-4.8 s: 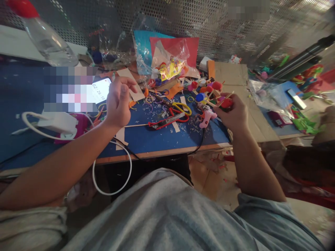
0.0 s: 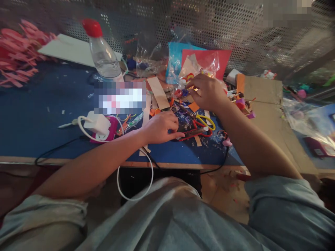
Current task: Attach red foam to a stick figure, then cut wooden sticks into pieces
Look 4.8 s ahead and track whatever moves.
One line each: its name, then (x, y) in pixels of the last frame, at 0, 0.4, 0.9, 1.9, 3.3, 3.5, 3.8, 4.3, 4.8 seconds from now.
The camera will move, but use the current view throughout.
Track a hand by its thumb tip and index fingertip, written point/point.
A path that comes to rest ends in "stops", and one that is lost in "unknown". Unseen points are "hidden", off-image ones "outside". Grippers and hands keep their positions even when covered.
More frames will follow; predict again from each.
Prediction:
pair of wooden chopsticks: hidden hidden hidden hidden hidden (243, 61) (263, 42) (199, 98) (189, 96)
clear chopstick wrapper with green print: hidden hidden hidden hidden hidden (243, 61) (263, 42) (199, 98) (189, 96)
left hand: (184, 135)/(173, 136) (177, 126)/(179, 132) (173, 127)/(178, 132) (174, 126)/(178, 131) (174, 126)/(178, 131) (175, 125)/(179, 131) (177, 122)/(182, 121) (179, 118)/(179, 120) (182, 115)/(173, 119)
right hand: (191, 90)/(182, 90) (182, 93)/(178, 86) (188, 96)/(183, 94) (214, 64)/(214, 64) unknown

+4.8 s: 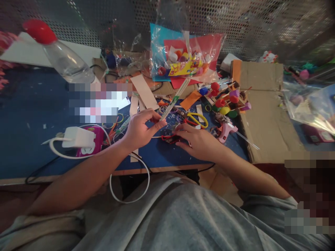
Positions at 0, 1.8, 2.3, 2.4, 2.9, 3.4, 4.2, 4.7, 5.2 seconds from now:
pair of wooden chopsticks: (174, 100) (166, 133) (231, 78) (235, 78) (190, 114) (162, 97) (176, 115) (164, 113) (161, 114)
clear chopstick wrapper with green print: (174, 100) (167, 134) (229, 55) (249, 24) hidden hidden hidden hidden hidden
red-handled cutter: (173, 139) (173, 139) (173, 139) (173, 139) (173, 139) (173, 139) (184, 139) (194, 149) (193, 118)
left hand: (168, 121)/(160, 124) (170, 133)/(165, 136) (167, 125)/(168, 117) (166, 124)/(167, 117) (167, 128)/(170, 120) (162, 113)/(162, 123) (166, 120)/(164, 125) (153, 112)/(153, 114) (150, 117)/(148, 112)
right hand: (177, 141)/(169, 134) (173, 136)/(174, 144) (238, 31)/(235, 56) (244, 32)/(242, 55) (200, 93)/(200, 101) (172, 134)/(169, 123) (188, 143)/(178, 137) (199, 152)/(189, 149) (196, 120)/(189, 115)

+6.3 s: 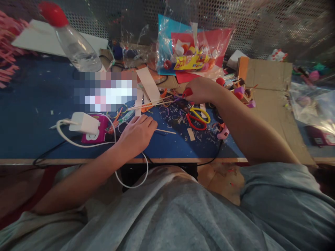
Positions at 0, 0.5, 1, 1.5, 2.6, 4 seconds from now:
red-handled cutter: (186, 93) (196, 88) (183, 90) (169, 91) (181, 81) (181, 86)
thin wooden stick: (160, 130) (165, 128) (163, 146) (171, 158) (165, 155) (145, 142)
long pale paper strip: (139, 107) (139, 107) (139, 107) (139, 107) (139, 107) (145, 119)
left hand: (154, 127)/(153, 130) (158, 128)/(159, 129) (167, 146)/(155, 146) (168, 157)/(166, 161) (169, 152)/(164, 156) (148, 144)/(147, 144)
right hand: (187, 98)/(188, 95) (192, 97)/(189, 95) (185, 94)/(182, 91) (172, 94)/(172, 86) (180, 86)/(178, 84) (182, 91)/(170, 86)

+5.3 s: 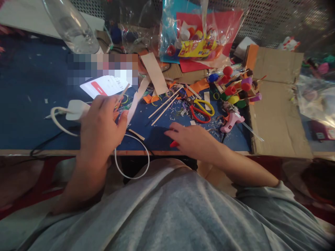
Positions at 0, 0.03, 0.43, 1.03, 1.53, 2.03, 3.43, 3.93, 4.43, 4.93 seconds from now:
red-handled cutter: (175, 144) (172, 147) (156, 155) (154, 155) (156, 153) (155, 154) (159, 156) (178, 158) (186, 154) (178, 159)
thin wooden stick: (122, 95) (123, 97) (135, 115) (137, 126) (135, 129) (133, 128) (139, 130) (159, 134) stops
short flat wooden craft stick: (137, 135) (137, 135) (137, 135) (138, 138) (138, 136) (137, 136) (146, 136) (162, 139) (163, 138) (164, 140)
long pale paper strip: (137, 100) (137, 101) (138, 100) (135, 104) (128, 107) (133, 117) stops
left hand: (122, 110)/(123, 101) (123, 111)/(123, 101) (128, 121)/(134, 120) (132, 131)/(136, 130) (130, 132)/(133, 133) (128, 132)/(130, 134) (136, 135)/(137, 133) (152, 135)/(157, 136) (153, 135)/(156, 136) (153, 133)/(155, 133)
right hand: (176, 140)/(167, 134) (173, 141)/(163, 136) (159, 149)/(142, 142) (156, 148)/(139, 143) (157, 145)/(146, 140) (155, 146)/(146, 141) (163, 147)/(156, 141) (183, 152)/(170, 140) (189, 150)/(179, 137) (179, 154)/(168, 142)

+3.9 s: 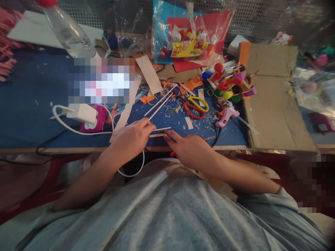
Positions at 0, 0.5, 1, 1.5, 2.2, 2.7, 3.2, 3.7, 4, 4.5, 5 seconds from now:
red-handled cutter: (173, 153) (181, 150) (174, 155) (164, 142) (190, 131) (206, 121) (203, 118) (208, 123) (186, 147) (205, 144) (180, 145)
thin wooden stick: (155, 130) (155, 130) (154, 128) (157, 108) (168, 128) (161, 126) (159, 127) (164, 129) (170, 140) (166, 137) (166, 135)
short flat wooden craft stick: (157, 135) (158, 135) (158, 135) (164, 133) stops
left hand: (147, 131)/(153, 132) (149, 131)/(152, 133) (148, 129)/(151, 130) (152, 121)/(153, 120) (154, 138)/(160, 143) (149, 135)/(153, 141) (149, 137)/(153, 140) (152, 137)/(159, 139) (159, 143)/(166, 147) (155, 137)/(156, 138) (160, 136)/(163, 137)
right hand: (178, 147)/(166, 137) (184, 145)/(175, 134) (174, 149)/(163, 138) (166, 136)/(163, 138) (184, 127)/(168, 110) (201, 117)/(188, 102) (202, 115)/(188, 97) (193, 118)/(189, 106) (183, 140)/(172, 137) (194, 135)/(187, 135) (179, 136)/(173, 136)

